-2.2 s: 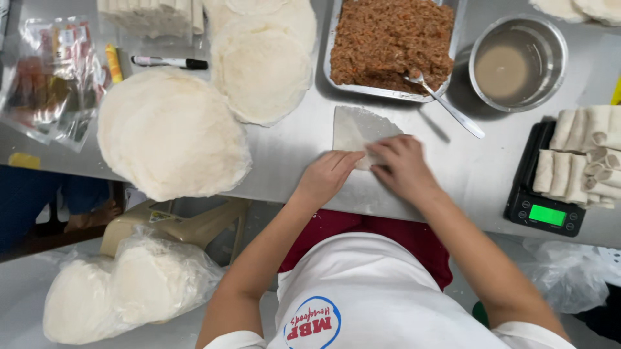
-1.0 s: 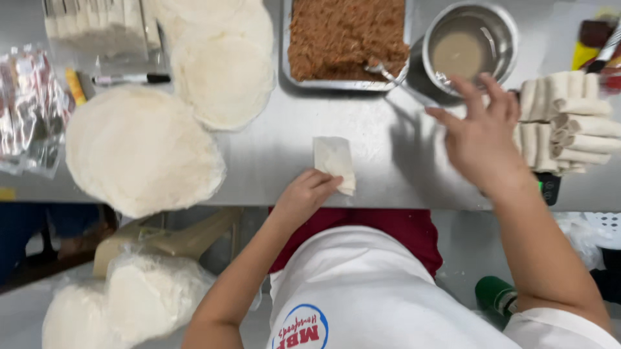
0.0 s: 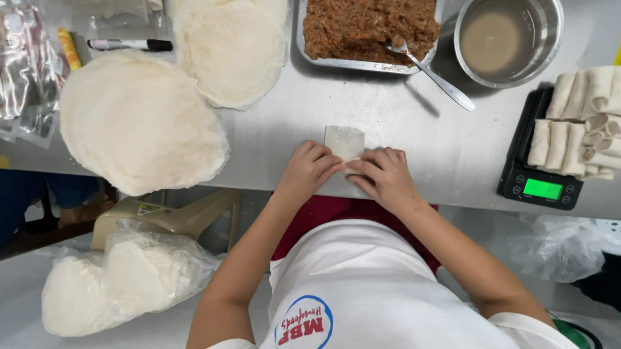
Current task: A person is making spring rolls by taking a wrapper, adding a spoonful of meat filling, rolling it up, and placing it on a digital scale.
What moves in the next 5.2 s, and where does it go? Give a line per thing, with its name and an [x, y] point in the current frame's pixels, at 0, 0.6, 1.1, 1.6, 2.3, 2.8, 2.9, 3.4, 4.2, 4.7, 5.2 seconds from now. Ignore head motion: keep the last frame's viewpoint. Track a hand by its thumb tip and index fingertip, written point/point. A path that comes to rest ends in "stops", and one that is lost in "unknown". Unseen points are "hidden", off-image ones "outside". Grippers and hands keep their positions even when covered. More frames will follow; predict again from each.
spring roll wrapper with filling: [344, 148] [348, 149] [346, 127] [506, 165] hidden hidden hidden hidden hidden hidden hidden
spring roll wrapper: hidden hidden hidden hidden [255, 135] [321, 141] [323, 140] [341, 140] [354, 160] [355, 164] [395, 156]
left hand: [344, 172]/[340, 167] [338, 163]/[339, 153] [342, 144]/[348, 124] [235, 138]/[223, 124] [161, 157]/[172, 149] [346, 220]/[342, 197] [350, 201]/[345, 197] [361, 177]/[363, 177] [348, 157]/[347, 151] [375, 148]/[370, 140] [259, 142]/[258, 146]
right hand: [350, 183]/[350, 170] [361, 165]/[359, 152] [359, 142]/[352, 126] [509, 189]/[506, 169] [438, 175]/[400, 157] [363, 196]/[359, 174] [374, 181]/[375, 161] [383, 185]/[388, 162] [403, 171]/[390, 151] [390, 144]/[390, 138] [449, 142]/[448, 144]

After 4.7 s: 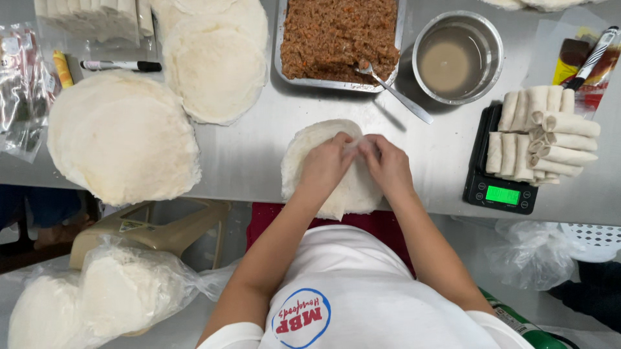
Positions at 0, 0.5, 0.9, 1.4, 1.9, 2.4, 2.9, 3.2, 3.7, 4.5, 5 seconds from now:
metal fork: [394, 92] [394, 92] [394, 92] [397, 76] [385, 64] [334, 146] [333, 141] [390, 71] [402, 79] stops
spring roll wrapper: [335, 172] [373, 165] [315, 157] [337, 150] [316, 135] [315, 136] [314, 136] [315, 163] [320, 150] [329, 146] [320, 143]
spring roll wrapper: hidden [287, 164] [214, 195] [214, 145] stops
left hand: [351, 154]/[347, 148] [243, 151]/[242, 156] [169, 192]/[157, 186] [288, 122]/[278, 105] [302, 139]/[297, 128] [316, 194]/[310, 181] [321, 183]/[317, 183] [315, 209]/[315, 206] [311, 178]/[309, 167] [305, 177]/[312, 174] [312, 172]/[321, 145]
right hand: [365, 151]/[365, 146] [420, 149]/[419, 151] [305, 152]/[298, 127] [420, 103]/[417, 90] [418, 82]/[401, 76] [358, 159]/[341, 150] [359, 154]/[345, 147] [423, 93]/[407, 80] [316, 178]/[311, 170] [308, 178]/[296, 144] [330, 178]/[330, 173]

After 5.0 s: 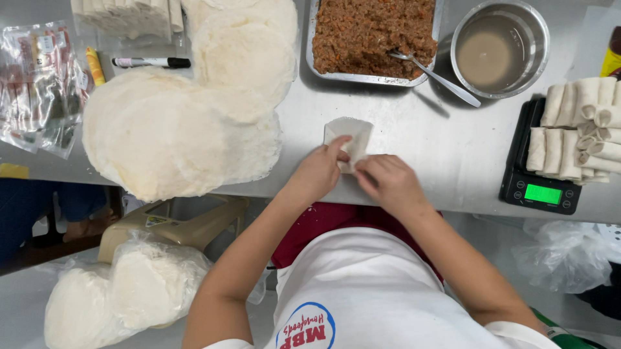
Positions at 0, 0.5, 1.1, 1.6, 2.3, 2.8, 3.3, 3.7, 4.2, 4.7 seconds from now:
spring roll wrapper: [348, 143] [344, 147] [347, 166] [350, 174] [348, 163] [349, 163] [347, 148] [375, 182] outside outside
spring roll wrapper: [244, 145] [244, 145] [244, 145] [244, 145] [244, 145] [244, 145] [244, 145] [244, 145] [243, 140] [236, 134]
left hand: [339, 173]/[348, 146] [344, 185]/[351, 171] [336, 194]/[356, 187] [347, 202]/[359, 193] [345, 188]/[344, 178] [341, 176]/[341, 164] [344, 163]/[347, 146] [363, 197]/[361, 183] [261, 156]/[257, 155] [234, 141]/[225, 135]
right hand: [358, 179]/[358, 174] [429, 129]/[421, 106] [506, 132]/[481, 112] [363, 192]/[350, 151] [354, 186]/[354, 178] [360, 178]/[357, 165] [360, 163]/[353, 148] [367, 196]/[363, 179] outside outside

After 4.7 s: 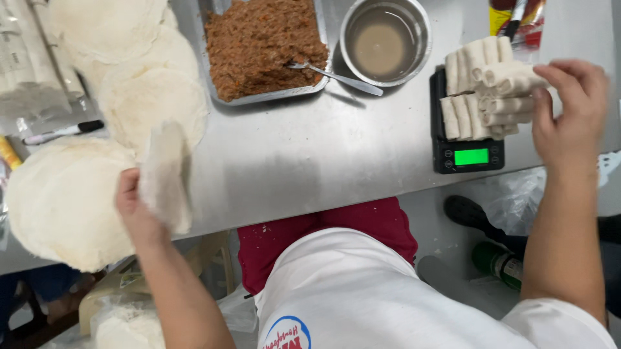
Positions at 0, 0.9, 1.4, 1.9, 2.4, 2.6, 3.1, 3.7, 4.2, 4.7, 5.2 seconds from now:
metal fork: [337, 77] [337, 77] [337, 77] [337, 77] [337, 77] [328, 69] [318, 63] [320, 155] [322, 173] [337, 77] [352, 86]
spring roll wrapper: [165, 176] [315, 176] [322, 170] [352, 159] [292, 149] [286, 154] [295, 160] [290, 161] [290, 158] [295, 152] [287, 155]
spring roll wrapper: hidden hidden [296, 176] [163, 183] [155, 193] stops
left hand: [164, 184]/[152, 182] [285, 168]/[276, 140] [283, 149]/[283, 147] [125, 183]/[110, 188] [258, 188]/[267, 184] [275, 227]/[289, 221] [251, 173]/[245, 166] [300, 216]/[291, 207] [297, 205]/[294, 205] [284, 166]/[281, 161] [278, 191]/[276, 186]
right hand: [544, 90]/[538, 75] [339, 175]/[339, 155] [342, 161]/[343, 157] [380, 142]/[381, 139] [365, 187]/[338, 174] [357, 101]/[359, 84] [354, 81]/[334, 70] [357, 169]/[339, 167] [346, 182]/[333, 176] [339, 100]/[335, 98] [302, 183]/[301, 178]

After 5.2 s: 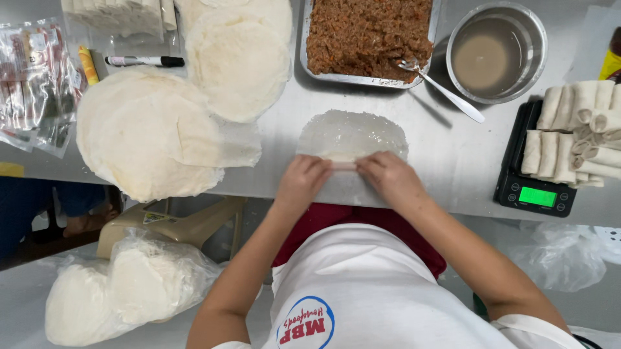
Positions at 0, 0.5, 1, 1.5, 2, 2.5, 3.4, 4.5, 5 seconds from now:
spring roll wrapper: [351, 143] [365, 142] [352, 139] [354, 141] [359, 174] [359, 174] [357, 164] [606, 173] outside
spring roll wrapper: [217, 145] [217, 145] [217, 145] [217, 145] [217, 145] [217, 145] [217, 145] [216, 147] [198, 135]
left hand: [331, 176]/[330, 170] [334, 173]/[341, 171] [342, 170]/[359, 148] [348, 177]/[355, 166] [348, 201]/[360, 197] [356, 206]/[356, 193] [350, 181]/[351, 171] [248, 163]/[242, 149] [179, 149]/[181, 154]
right hand: [359, 175]/[358, 170] [336, 173]/[329, 145] [361, 176]/[361, 170] [522, 122]/[492, 83] [422, 178]/[425, 132] [369, 195]/[369, 150] [368, 183]/[365, 172] [614, 195]/[610, 170] outside

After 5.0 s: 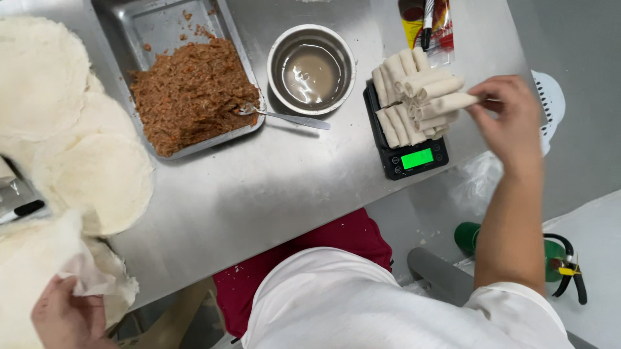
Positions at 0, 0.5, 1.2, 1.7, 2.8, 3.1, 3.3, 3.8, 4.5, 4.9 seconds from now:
metal fork: [284, 116] [284, 116] [280, 113] [267, 102] [266, 203] [284, 207] [262, 192] [282, 110] stops
spring roll wrapper: [454, 102] [412, 56] hidden hidden [366, 34] stops
spring roll wrapper: [87, 262] [266, 190] [224, 201] [253, 209] [232, 198] [232, 197] [229, 199] [247, 201] [233, 212] [240, 204]
left hand: [75, 284]/[79, 289] [298, 241]/[296, 227] [216, 239]/[220, 227] [228, 204]/[213, 191] [259, 241]/[256, 236] [252, 245]/[251, 236] [255, 238]/[253, 237] [235, 211]/[228, 208] [222, 235]/[214, 232] [242, 236]/[244, 233]
right hand: [469, 107]/[472, 98] [438, 62]/[424, 62] [304, 141]/[301, 125] [323, 117]/[293, 105] [293, 210]/[274, 208] [309, 211]/[294, 208] [290, 200]/[271, 194] [260, 155]/[257, 156] [247, 232]/[236, 228] [252, 230]/[227, 213]

